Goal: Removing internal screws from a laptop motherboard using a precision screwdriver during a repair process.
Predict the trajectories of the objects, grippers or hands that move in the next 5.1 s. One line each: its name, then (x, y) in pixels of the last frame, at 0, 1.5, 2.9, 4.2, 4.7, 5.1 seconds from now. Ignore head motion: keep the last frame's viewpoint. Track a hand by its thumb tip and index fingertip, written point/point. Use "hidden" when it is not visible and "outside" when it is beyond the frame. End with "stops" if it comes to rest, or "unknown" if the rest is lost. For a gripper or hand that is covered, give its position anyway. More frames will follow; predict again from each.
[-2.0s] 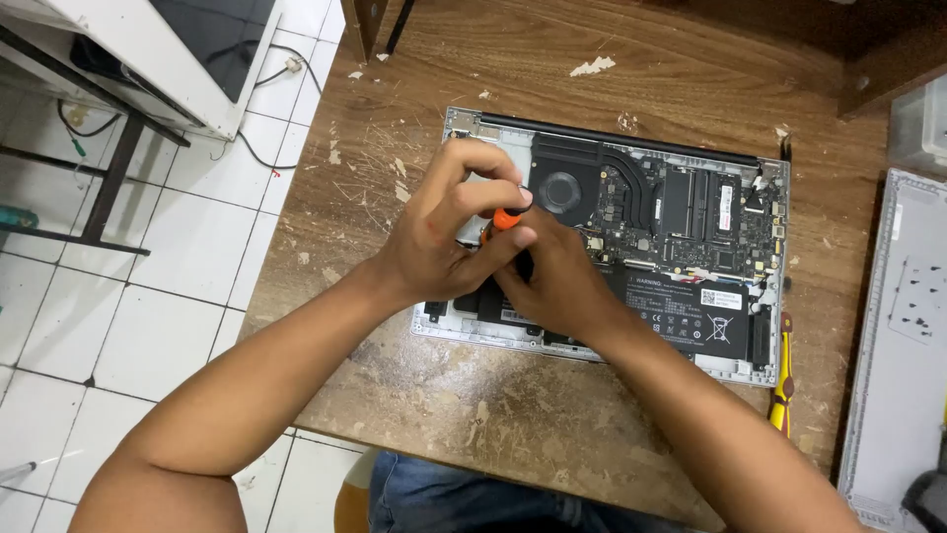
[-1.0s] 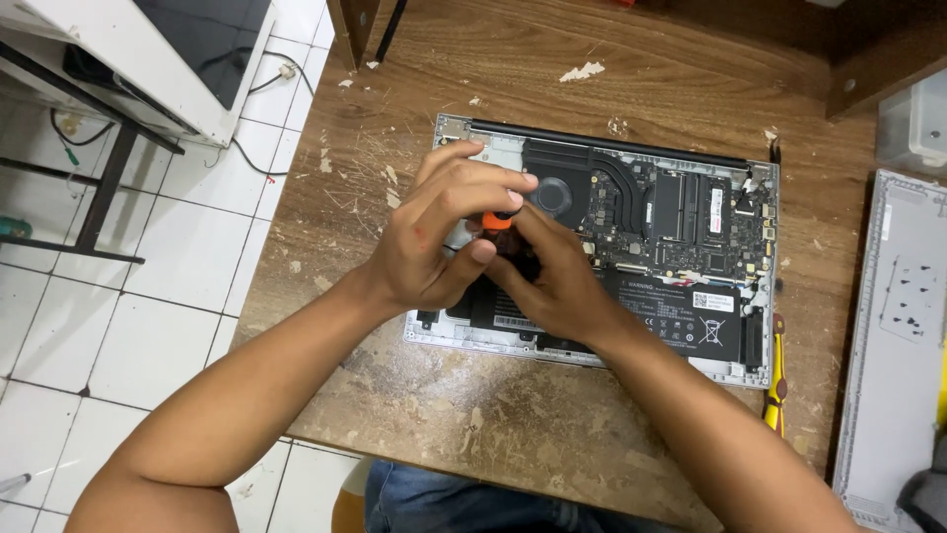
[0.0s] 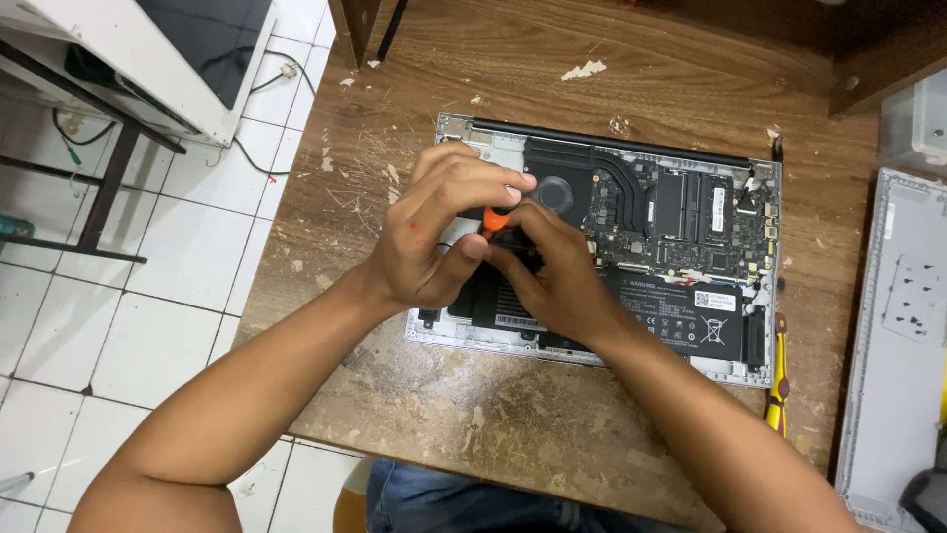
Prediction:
left hand: (484, 253)/(518, 204) (476, 235)/(514, 215) (494, 228)/(518, 214) (526, 236)/(514, 217) (524, 231)/(518, 215) (498, 224)/(514, 207)
right hand: (480, 246)/(490, 234) (483, 256)/(481, 226) (489, 254)/(468, 227) (486, 258)/(480, 229) (483, 252)/(475, 228) (487, 251)/(471, 232)

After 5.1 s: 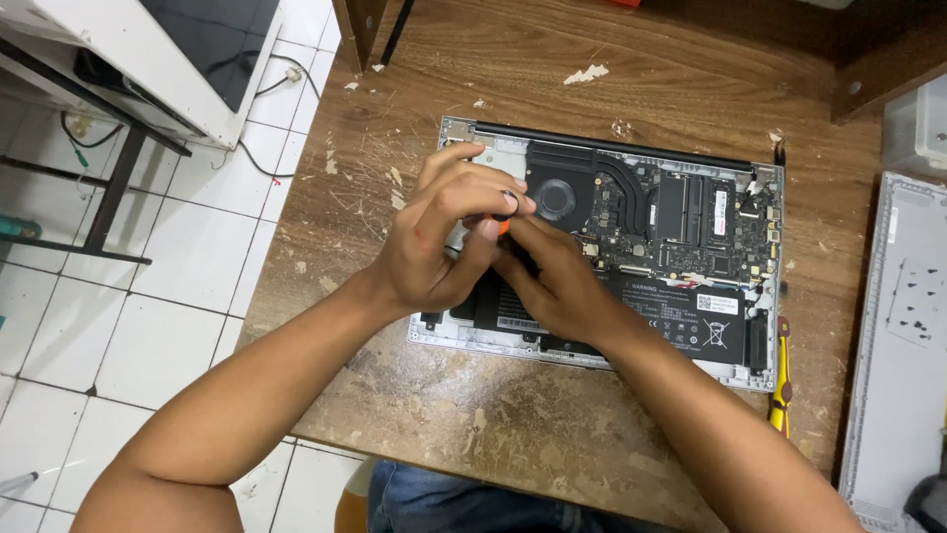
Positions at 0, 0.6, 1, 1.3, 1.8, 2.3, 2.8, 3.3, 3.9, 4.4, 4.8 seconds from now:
left hand: (501, 227)/(517, 210) (522, 234)/(517, 216) (508, 230)/(517, 216) (534, 253)/(514, 219) (531, 242)/(517, 223) (524, 239)/(520, 225) (518, 237)/(521, 224) (508, 230)/(519, 222) (524, 236)/(521, 222) (515, 233)/(524, 213) (501, 230)/(520, 218)

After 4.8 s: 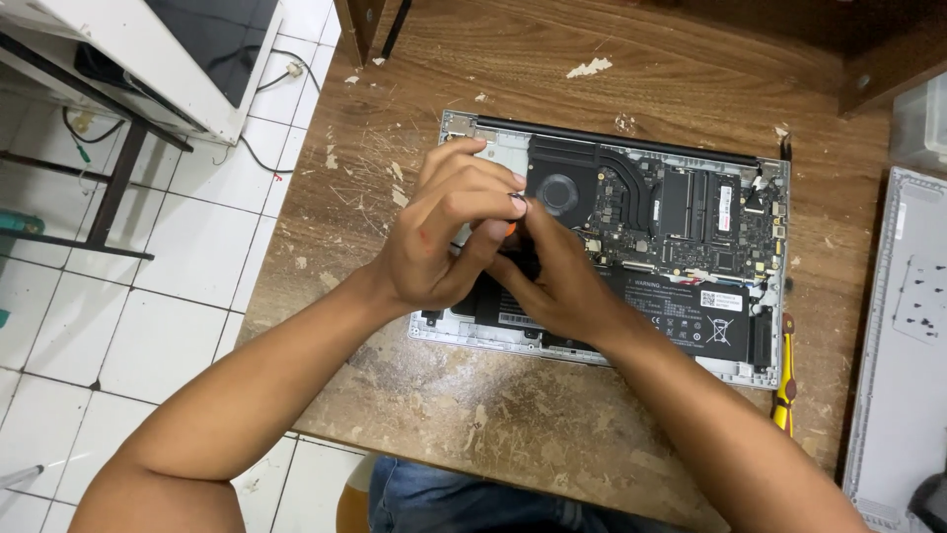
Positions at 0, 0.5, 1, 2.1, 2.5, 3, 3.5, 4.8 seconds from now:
left hand: (501, 225)/(520, 212) (508, 223)/(514, 209) (513, 220)/(517, 202) (523, 229)/(525, 208) (504, 225)/(526, 214) (506, 237)/(519, 216) (513, 235)/(519, 210) (522, 227)/(521, 201)
right hand: (489, 254)/(484, 216) (481, 252)/(479, 223) (490, 246)/(483, 238) (482, 255)/(480, 224) (491, 254)/(475, 231) (494, 255)/(475, 227) (491, 252)/(468, 231) (486, 250)/(486, 224)

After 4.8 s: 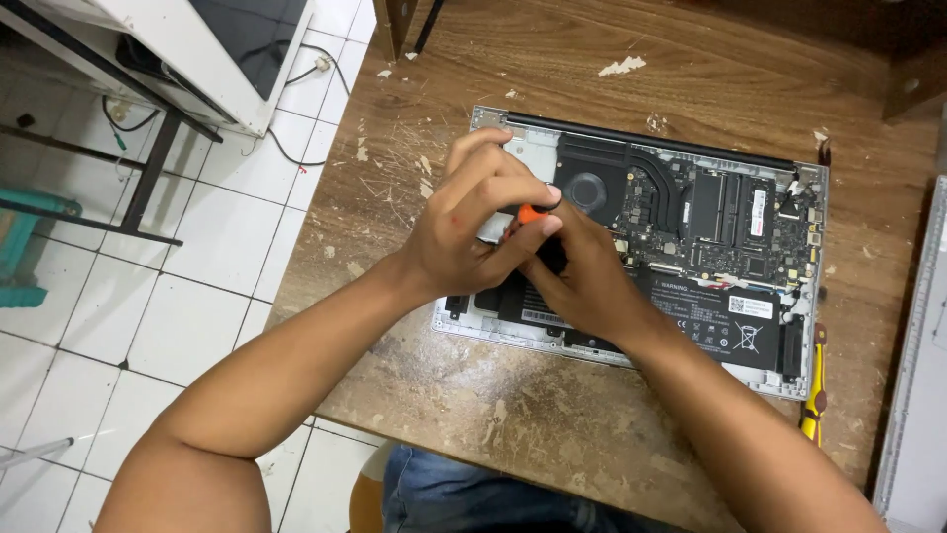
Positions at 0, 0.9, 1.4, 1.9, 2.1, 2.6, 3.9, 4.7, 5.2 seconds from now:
orange and black precision screwdriver: (527, 218) (533, 215) (533, 214) (530, 213) (534, 216) (527, 206) (491, 177) (515, 236) (520, 256)
left hand: (556, 223)/(556, 196) (547, 234)/(561, 190) (545, 230)/(554, 191) (540, 225)/(555, 193) (529, 219)/(560, 198) (545, 215)/(545, 182) (480, 155)/(449, 109) (535, 192)/(547, 152) (541, 210)/(553, 178)
right hand: (515, 245)/(517, 219) (512, 243)/(515, 226) (507, 248)/(509, 227) (515, 246)/(515, 229) (529, 244)/(509, 225) (513, 245)/(502, 244) (524, 237)/(531, 238) (524, 246)/(526, 246) (530, 261)/(533, 262)

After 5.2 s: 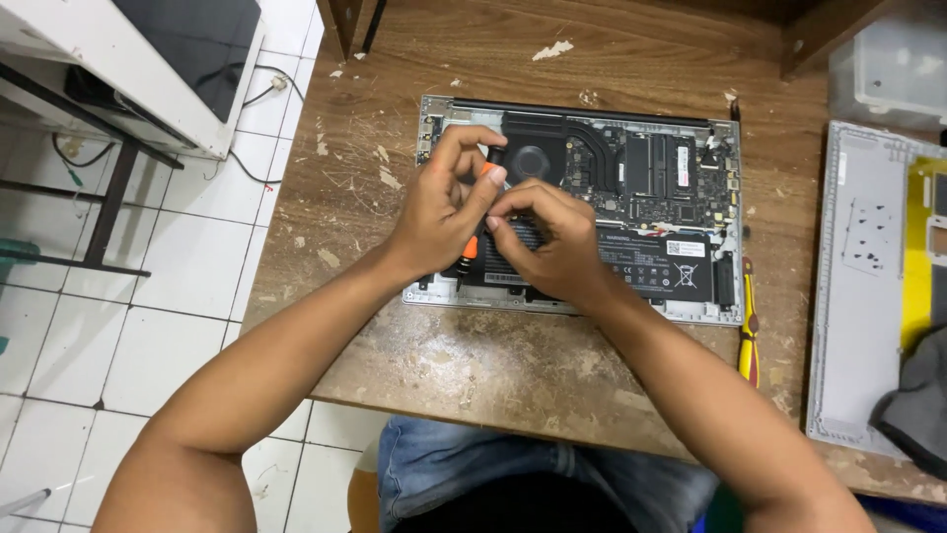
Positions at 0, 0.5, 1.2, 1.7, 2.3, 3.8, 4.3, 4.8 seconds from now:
orange and black precision screwdriver: (478, 215) (637, 233) (910, 264) (877, 269) (867, 270) (864, 273) (856, 263) (684, 238)
tiny screw: hidden hidden outside (889, 255) (897, 251) (898, 253) hidden hidden
left hand: (491, 170)/(499, 141) (661, 184)/(669, 159) outside (909, 241)/(911, 218) (900, 246)/(903, 221) (895, 252)/(900, 225) (895, 233)/(897, 211) (710, 210)/(711, 181)
right hand: (486, 215)/(488, 215) (659, 232)/(667, 234) outside (896, 263)/(893, 252) (906, 270)/(905, 251) (901, 263)/(903, 244) (863, 264)/(880, 268) (668, 280)/(689, 279)

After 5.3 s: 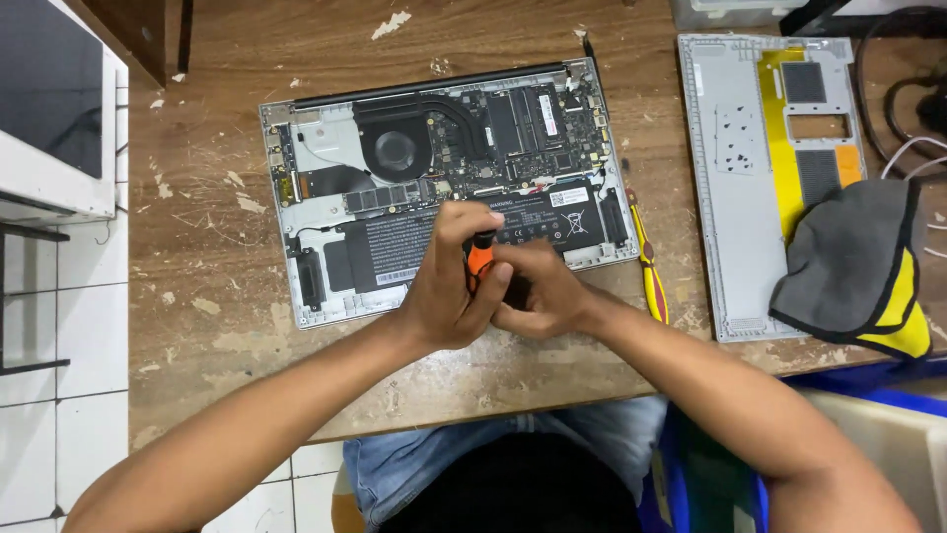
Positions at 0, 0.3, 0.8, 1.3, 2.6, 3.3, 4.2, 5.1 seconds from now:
orange and black precision screwdriver: (479, 262) (468, 260) (480, 211) (493, 227) (592, 192) (610, 193) (606, 199) (590, 178)
black curved tweezers: (592, 62) (592, 62) (592, 62) (592, 62) (592, 62) (716, 106) (829, 35) (829, 35)
yellow and red handled tool: (648, 259) (648, 259) (648, 259) (648, 259) (648, 259) (648, 259) (660, 273) (655, 135)
left hand: (503, 263)/(500, 217) (495, 260)/(491, 213) (486, 221)/(482, 137) (518, 241)/(523, 195) (612, 175)/(612, 186) (634, 181)/(636, 190) (627, 187)/(624, 198) (610, 154)/(608, 153)
right hand: (483, 299)/(490, 289) (467, 296)/(476, 288) (470, 248)/(476, 243) (490, 250)/(494, 229) (612, 126)/(633, 108) (674, 149)/(688, 140) (650, 232)/(657, 242) (651, 130)/(662, 129)

